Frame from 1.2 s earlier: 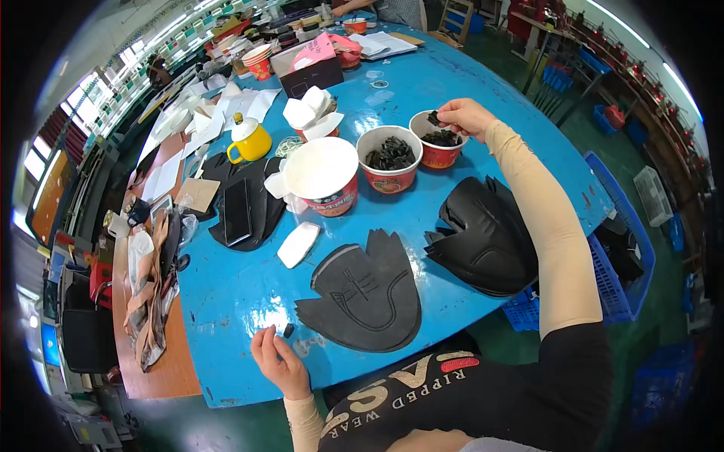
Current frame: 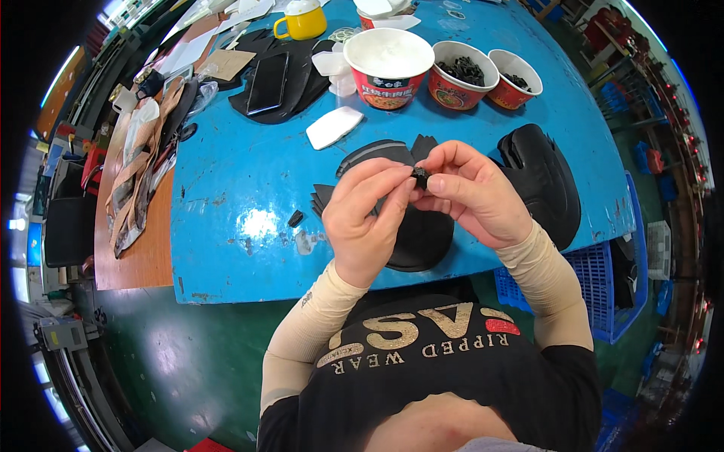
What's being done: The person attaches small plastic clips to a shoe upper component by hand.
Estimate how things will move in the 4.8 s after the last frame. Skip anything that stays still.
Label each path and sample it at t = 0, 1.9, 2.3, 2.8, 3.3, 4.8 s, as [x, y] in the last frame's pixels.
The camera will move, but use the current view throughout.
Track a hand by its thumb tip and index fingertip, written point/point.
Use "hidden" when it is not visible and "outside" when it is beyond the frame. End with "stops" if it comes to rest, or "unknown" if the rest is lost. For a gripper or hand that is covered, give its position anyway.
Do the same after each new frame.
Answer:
black shoe upper: [405, 220] [405, 220] [405, 220] [405, 220] [405, 220] [586, 160]
left hand: [407, 185]/[402, 167] [387, 254]/[390, 245] [384, 245]/[392, 229] [384, 238]/[392, 210] [381, 236]/[388, 207] [368, 242]/[374, 229]
right hand: [435, 176]/[429, 168] [418, 218]/[419, 213] [406, 205]/[406, 199] [421, 201]/[415, 192] [413, 216]/[402, 207] [572, 193]/[593, 195]

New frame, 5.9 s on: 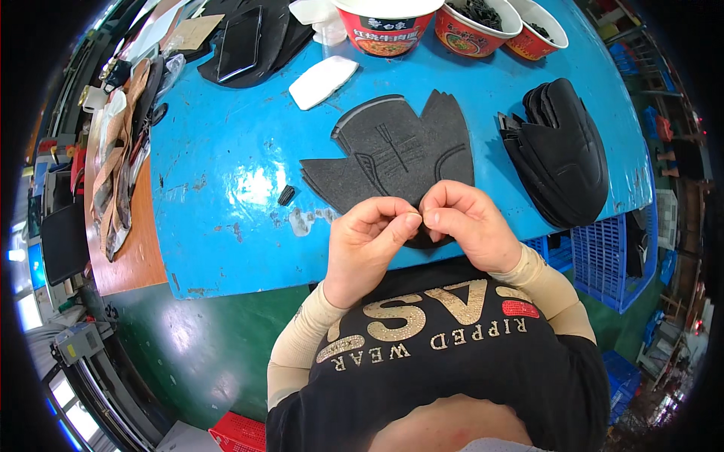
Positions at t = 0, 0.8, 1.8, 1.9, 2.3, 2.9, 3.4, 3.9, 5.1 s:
left hand: [410, 221]/[412, 210] [398, 201]/[405, 180] [402, 219]/[401, 208] [400, 221]/[398, 210] [402, 221]/[402, 211] [380, 205]/[386, 190] [384, 207]/[393, 179] [380, 203]/[390, 176] [266, 179]/[266, 163]
right hand: [425, 217]/[426, 219] [431, 164]/[434, 157] [414, 220]/[419, 208] [412, 220]/[416, 211] [418, 218]/[423, 215] [417, 173]/[412, 165] [434, 168]/[426, 159] [432, 176]/[416, 164] [453, 155]/[441, 142]

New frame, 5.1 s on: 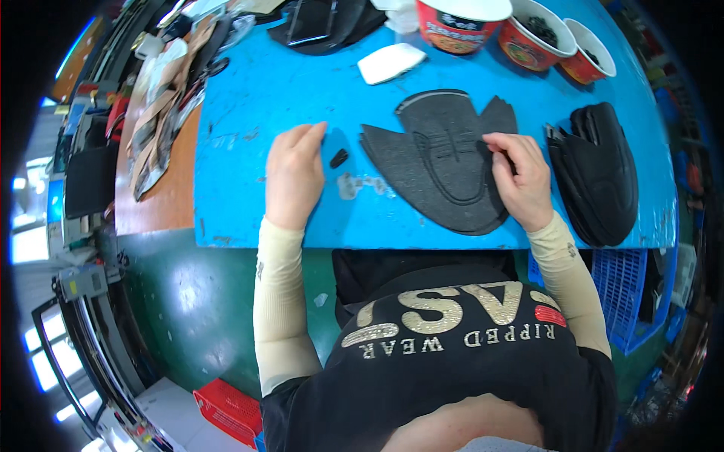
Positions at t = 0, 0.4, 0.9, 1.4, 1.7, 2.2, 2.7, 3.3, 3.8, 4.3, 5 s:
bunch of small black plastic clips: [338, 158] [344, 156] [454, 180] [464, 204] [424, 178] hidden hidden [452, 194] [455, 205] [444, 184] [431, 181]
left hand: [319, 144]/[323, 128] [351, 159]/[350, 143] [449, 195]/[446, 165] [459, 215]/[463, 195] [424, 188]/[430, 167] [430, 184]/[441, 159] [451, 177]/[458, 150] [451, 212]/[447, 185] [458, 223]/[456, 196] [450, 203]/[440, 174] [428, 191]/[436, 175]
right hand: [501, 155]/[492, 141] [500, 155]/[496, 138] [465, 193]/[467, 180] [469, 213]/[465, 212] [483, 170]/[487, 166] [481, 151]/[480, 142] [485, 162]/[480, 147] [463, 206]/[466, 200] [467, 215]/[468, 218] [460, 203]/[467, 189] [485, 144]/[491, 138]

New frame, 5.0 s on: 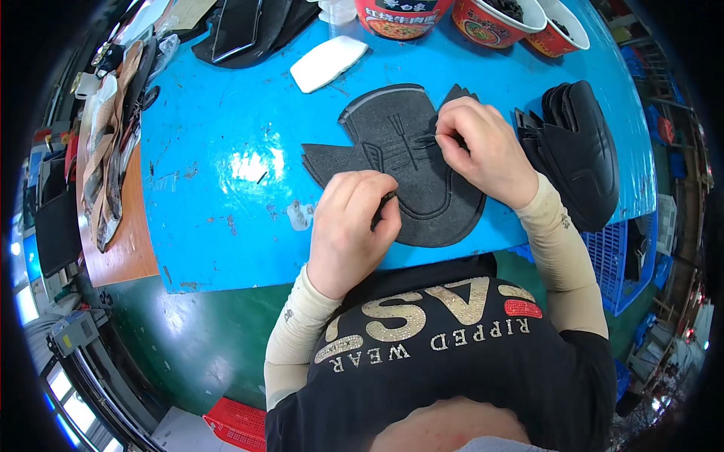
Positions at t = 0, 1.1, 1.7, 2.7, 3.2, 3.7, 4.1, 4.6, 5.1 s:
bunch of small black plastic clips: [387, 198] hidden hidden hidden hidden [380, 222] hidden hidden hidden
left hand: [385, 204]/[392, 188] [404, 167]/[413, 139] [405, 163]/[411, 137] [409, 233]/[404, 216] [403, 233]/[398, 220] [391, 227]/[388, 207] [371, 197]/[378, 180] [378, 187]/[385, 146] [379, 186]/[386, 152]
right hand: [445, 139]/[451, 133] [441, 135]/[440, 123] [433, 128]/[438, 121] [416, 226]/[416, 224] [410, 227]/[414, 221] [421, 225]/[420, 224] [407, 143]/[412, 137] [409, 146]/[410, 138] [424, 157]/[410, 148]

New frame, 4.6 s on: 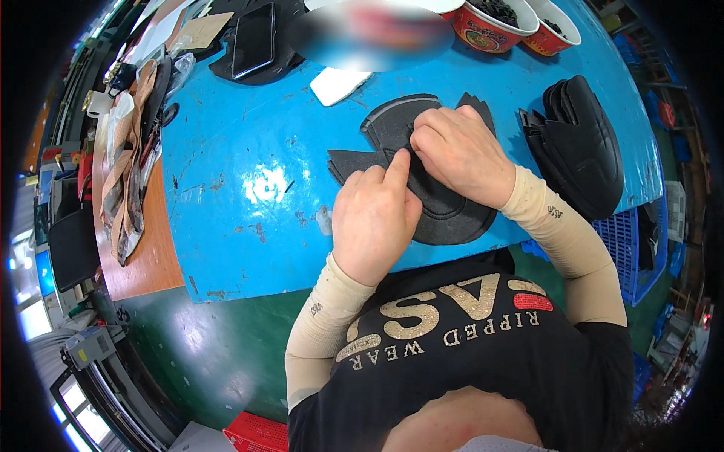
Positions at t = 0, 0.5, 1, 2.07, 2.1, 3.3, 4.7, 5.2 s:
bunch of small black plastic clips: hidden hidden hidden hidden hidden [433, 232] [415, 257] [411, 238]
left hand: [399, 191]/[403, 153] [400, 190]/[404, 158] [400, 186]/[408, 155] [405, 186]/[411, 158] [409, 185]/[415, 157] [431, 239]/[432, 212] [432, 273]/[425, 247] [380, 218]/[377, 204]
right hand: [425, 151]/[425, 144] [440, 161]/[427, 153] [465, 142]/[452, 131] [468, 158]/[458, 148] [467, 160]/[457, 149] [443, 235]/[444, 227] [434, 259]/[431, 266] [444, 181]/[448, 176]

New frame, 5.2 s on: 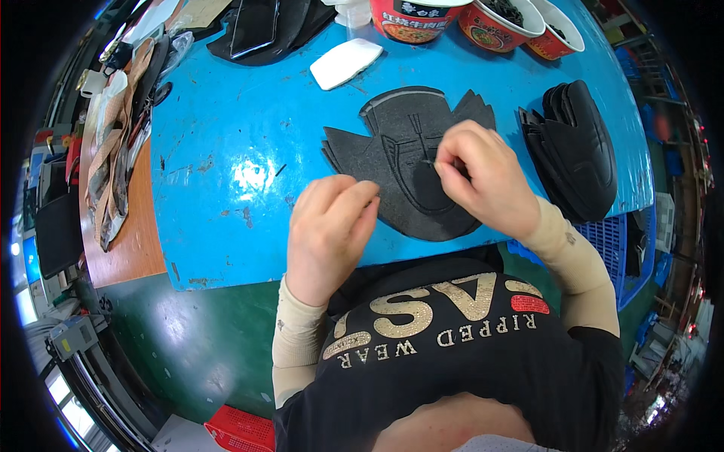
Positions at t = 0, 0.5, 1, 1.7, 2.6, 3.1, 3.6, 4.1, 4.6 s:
black shoe upper: [420, 156] [420, 156] [420, 156] [420, 156] [420, 156] [420, 156] [421, 151] [685, 164] [597, 156]
bunch of small black plastic clips: [407, 227] [403, 205] [398, 180] [299, 169] stops
left hand: [373, 207]/[372, 192] [390, 188]/[393, 168] [419, 189]/[414, 166] [373, 180]/[376, 155] [395, 187]/[400, 160] [386, 175]/[399, 147] [396, 210]/[394, 179] [385, 207]/[381, 187] [379, 206]/[379, 188]
right hand: [441, 172]/[446, 168] [428, 152]/[433, 148] [430, 174]/[427, 186] [428, 152]/[433, 146] [436, 167]/[423, 157] [467, 165]/[489, 128] [470, 141]/[485, 136] [643, 181]/[654, 193] [536, 156]/[542, 153]

